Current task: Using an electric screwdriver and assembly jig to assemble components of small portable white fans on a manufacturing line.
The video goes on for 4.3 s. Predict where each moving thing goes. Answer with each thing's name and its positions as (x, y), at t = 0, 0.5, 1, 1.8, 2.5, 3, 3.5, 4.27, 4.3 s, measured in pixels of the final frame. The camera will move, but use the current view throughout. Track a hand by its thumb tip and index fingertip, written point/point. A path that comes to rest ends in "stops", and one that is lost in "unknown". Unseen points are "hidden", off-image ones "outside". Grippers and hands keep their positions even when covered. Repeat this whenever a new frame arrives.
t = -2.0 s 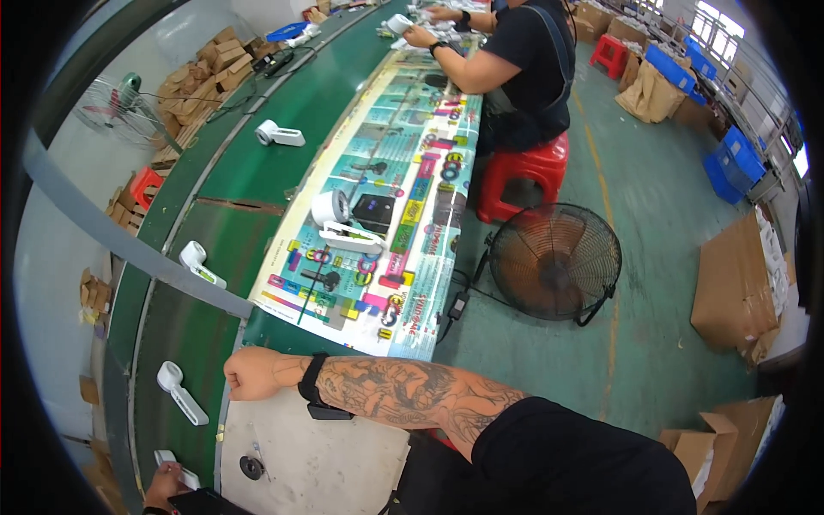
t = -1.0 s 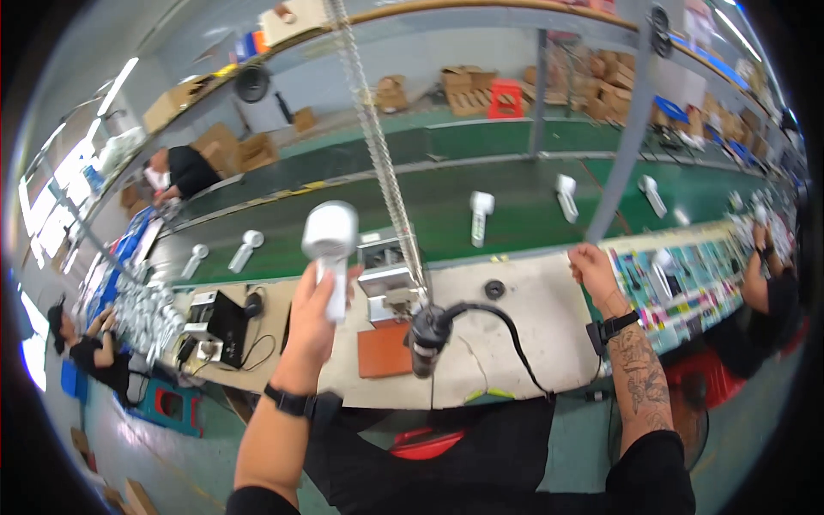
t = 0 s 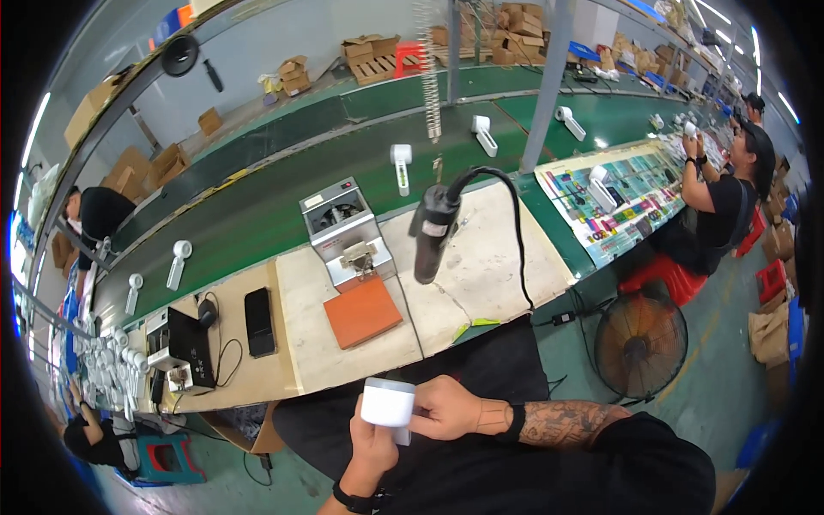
white handheld fan: (388, 407) (355, 325) (388, 288) (394, 282) (370, 296) (380, 290) (383, 290) stops
black electric screwdriver: (433, 232) (433, 232) (524, 180) (448, 171) (292, 217) (306, 216) (347, 213) (350, 189) (339, 189)
left hand: (391, 413)/(399, 403) (342, 333)/(343, 340) (375, 294)/(374, 290) (388, 307)/(384, 296) (374, 310)/(367, 286) (377, 307)/(368, 288) stops
right hand: (406, 424)/(417, 417) (422, 326)/(451, 272) (493, 237)/(481, 179) (557, 174)/(459, 192) (369, 203)/(332, 214) (400, 190)/(348, 206) (415, 205)/(366, 219) (403, 187)/(351, 195) (407, 181)/(351, 186)

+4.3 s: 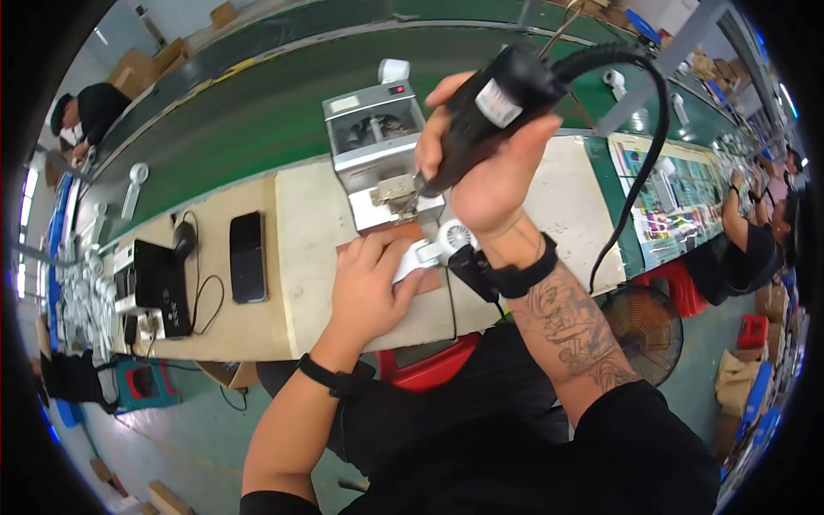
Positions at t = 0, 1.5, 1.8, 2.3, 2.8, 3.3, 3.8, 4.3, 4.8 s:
white handheld fan: (434, 250) (412, 259) (406, 256) (398, 253) (394, 212) (246, 173) (242, 131) (220, 150) (220, 150)
white handheld fan: (394, 71) (394, 71) (394, 71) (394, 71) (394, 71) (394, 71) (394, 71) (289, 93) (280, 268)
black electric screwdriver: (492, 116) (477, 220) (470, 208) (488, 215) (704, 237) (683, 248) (666, 235) (673, 242) (724, 166)
left hand: (422, 277)/(414, 247) (421, 288)/(413, 252) (427, 285)/(420, 255) (426, 278)/(421, 253) (413, 294)/(410, 268) (250, 182)/(247, 166) (317, 104)/(301, 100) (301, 99)/(299, 104) (272, 294)/(283, 293)
right hand: (576, 135)/(429, 100) (546, 251)/(431, 213) (542, 209)/(429, 185) (553, 225)/(444, 219) (763, 261)/(691, 166) (715, 260)/(675, 223) (699, 244)/(658, 219) (631, 230)/(663, 197) (698, 135)/(733, 148)

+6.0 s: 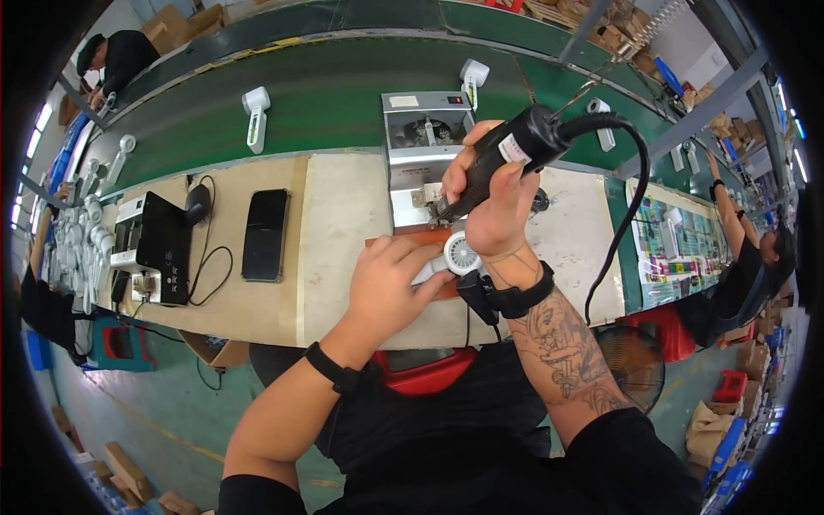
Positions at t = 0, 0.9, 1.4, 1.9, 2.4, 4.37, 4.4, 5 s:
white handheld fan: (452, 257) (453, 257) (450, 258) (454, 255) (450, 260) (378, 71) (381, 76) (365, 85)
white handheld fan: (472, 80) (472, 80) (472, 80) (472, 80) (472, 80) (472, 80) (472, 80) (436, 61)
black electric screwdriver: (505, 157) (534, 181) (519, 185) (524, 173) (550, 211) (674, 326) (672, 323) (666, 318)
left hand: (447, 279)/(442, 257) (453, 280)/(464, 263) (446, 283)/(455, 260) (449, 276)/(443, 245) (451, 276)/(445, 248) (375, 92)/(364, 88) (387, 82)/(376, 74) (376, 88)/(362, 97)
right hand: (509, 167)/(471, 138) (558, 182)/(496, 159) (550, 203)/(489, 173) (545, 180)/(489, 153) (578, 234)/(509, 189) (655, 315)/(662, 309) (657, 314)/(663, 308) (646, 317)/(658, 308)

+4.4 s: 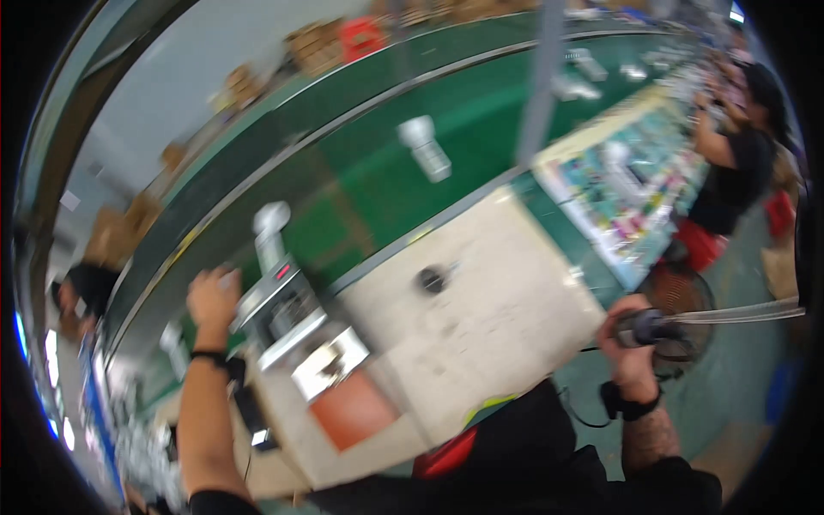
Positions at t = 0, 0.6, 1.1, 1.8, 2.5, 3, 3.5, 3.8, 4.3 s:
white handheld fan: (228, 278) (197, 345) (169, 449) stops
white handheld fan: (270, 232) (231, 263) (234, 474) (332, 494) (341, 480) (356, 431) (343, 428) (353, 421) (349, 423)
black electric screwdriver: (641, 328) (633, 321) (442, 457) outside (400, 482) (303, 489) (255, 410) (279, 412) (285, 419)
left hand: (238, 277)/(228, 272) (246, 270)/(243, 284) (279, 489)/(254, 485) outside (370, 509)/(338, 501) (352, 451)/(341, 437) (345, 437)/(336, 420) stops
right hand: (613, 334)/(622, 315) (604, 340)/(616, 319) (392, 475)/(397, 432) outside/(361, 510) (358, 507)/(358, 476) outside/(275, 430) (240, 430)/(247, 387) (257, 423)/(265, 384) (275, 449)/(281, 394)

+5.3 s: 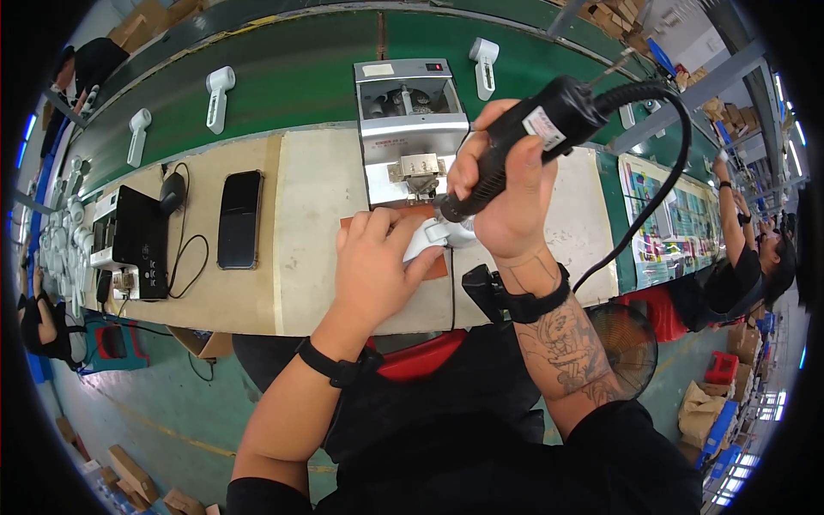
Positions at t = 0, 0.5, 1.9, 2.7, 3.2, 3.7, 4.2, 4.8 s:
white handheld fan: (435, 234) (428, 238) (388, 225) (260, 88) stops
black electric screwdriver: (525, 144) (532, 176) (685, 255) (697, 263) (668, 361) (586, 448) (554, 410) (644, 323)
left hand: (438, 256)/(427, 222) (437, 257)/(426, 223) (397, 275)/(367, 233) (299, 82)/(289, 75) (553, 373)/(534, 288) (518, 396)/(506, 373) (484, 359)/(474, 334) (449, 335)/(444, 321)
right hand: (521, 139)/(481, 122) (529, 180)/(492, 154) (724, 279)/(685, 220) (655, 259)/(660, 255) (562, 328)/(571, 299) (502, 416)/(515, 384) (454, 392)/(460, 375) (587, 390)/(584, 383)

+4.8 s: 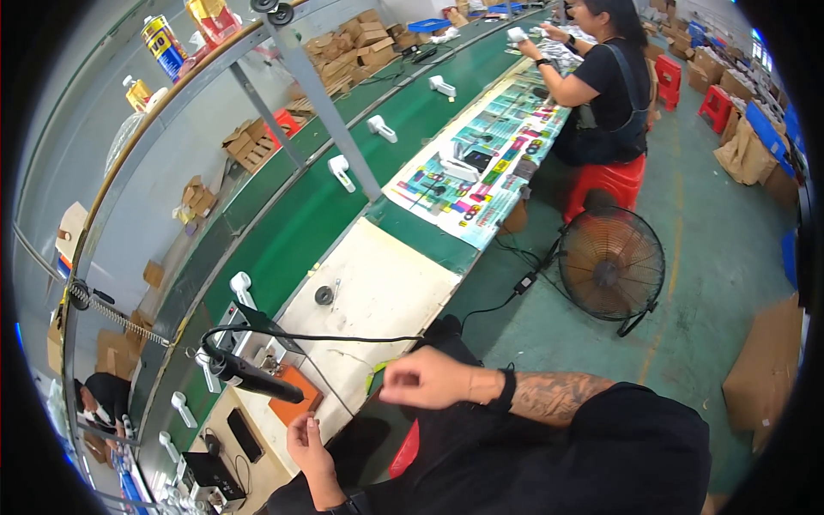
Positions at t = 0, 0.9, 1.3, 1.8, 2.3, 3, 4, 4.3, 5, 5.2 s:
right hand: (391, 397)/(399, 392) (395, 354)/(408, 352) (392, 356)/(403, 355) (377, 342)/(389, 337) (381, 343)/(391, 336) (386, 340)/(396, 330) (388, 344)/(394, 332) (382, 345)/(390, 337) (344, 394)/(349, 372) (302, 482)/(305, 471)

